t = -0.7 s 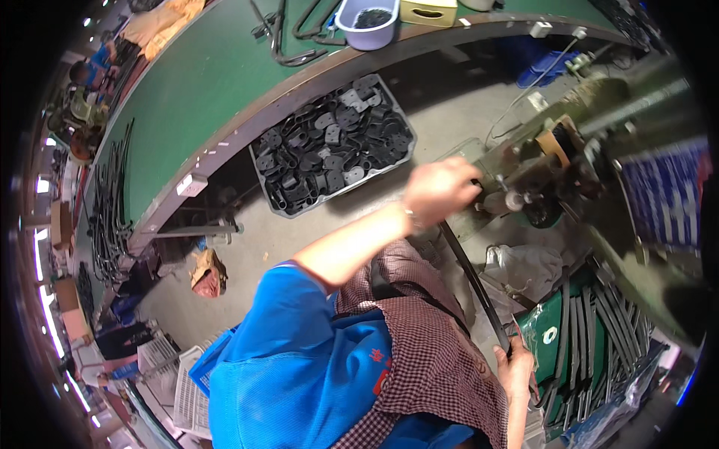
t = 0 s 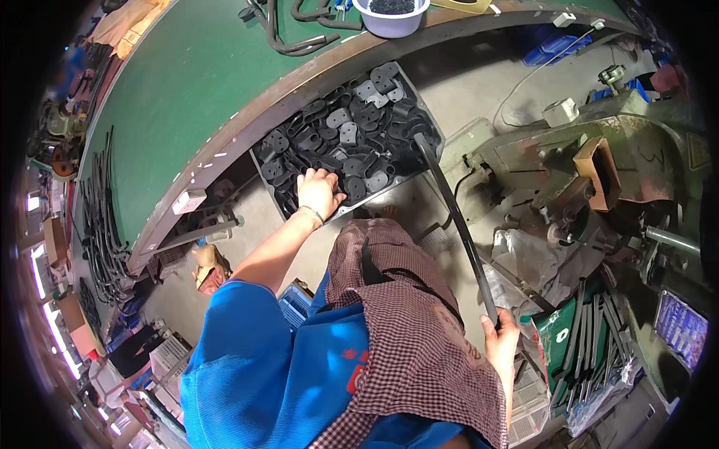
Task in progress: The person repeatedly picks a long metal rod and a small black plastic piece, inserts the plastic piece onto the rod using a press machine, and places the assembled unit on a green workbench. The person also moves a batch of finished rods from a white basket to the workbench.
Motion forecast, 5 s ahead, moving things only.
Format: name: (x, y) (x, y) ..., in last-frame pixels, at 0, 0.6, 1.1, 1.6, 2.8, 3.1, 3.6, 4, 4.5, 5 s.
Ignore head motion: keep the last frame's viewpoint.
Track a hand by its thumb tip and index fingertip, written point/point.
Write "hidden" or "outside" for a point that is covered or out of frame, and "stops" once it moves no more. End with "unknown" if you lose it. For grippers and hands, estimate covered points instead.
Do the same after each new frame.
long dark metal rod with curved end: (464, 232) (452, 248) (466, 257) (485, 269) (503, 240) (519, 230) (547, 221) (547, 226) stops
small black plastic piece: hidden (340, 162) (384, 140) (436, 148) (480, 136) (509, 234) (540, 220) stops
left hand: (341, 197)/(334, 188) (345, 169)/(335, 156) (396, 163)/(387, 129) (452, 159)/(461, 152) (517, 140)/(516, 158) (537, 234)/(536, 245) (568, 219)/(560, 231) (564, 212)/(557, 218) (551, 228)/(533, 232) (550, 213)/(533, 229)
right hand: (483, 318)/(492, 314) (474, 327)/(483, 319) (480, 344)/(487, 333) (493, 351)/(506, 344) (509, 331)/(520, 312) (526, 318)/(539, 301) (549, 310)/(561, 293) (549, 304)/(554, 288) (549, 306)/(564, 290) (549, 306)/(564, 291)

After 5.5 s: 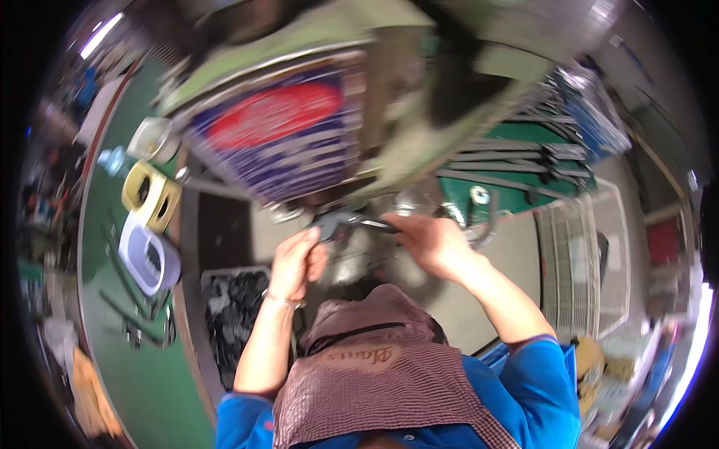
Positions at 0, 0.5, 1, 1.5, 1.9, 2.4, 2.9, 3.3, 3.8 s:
long dark metal rod with curved end: (353, 218) (415, 213) (515, 159) (509, 137) (509, 137) hidden hidden hidden hidden
small black plastic piece: (330, 226) (423, 228) (542, 171) (526, 149) (526, 149) hidden hidden hidden hidden
long dark metal rod with curved end: hidden hidden hidden (490, 115) (499, 98) (500, 126) (464, 200) (429, 232) (413, 232)
left hand: (314, 229)/(317, 247) (290, 233)/(293, 239) (261, 158)/(259, 153) (259, 165)/(256, 162) (255, 159)/(252, 158) (258, 199)/(260, 199) (311, 212)/(313, 217) (326, 211)/(321, 201) (305, 218)/(302, 216)
right hand: (401, 242)/(391, 218) (461, 228)/(462, 213) (557, 169)/(554, 157) (529, 109)/(520, 102) (521, 95)/(516, 90) (582, 138)/(575, 124) (550, 164)/(542, 157) (505, 204)/(493, 191) (439, 231)/(433, 221)

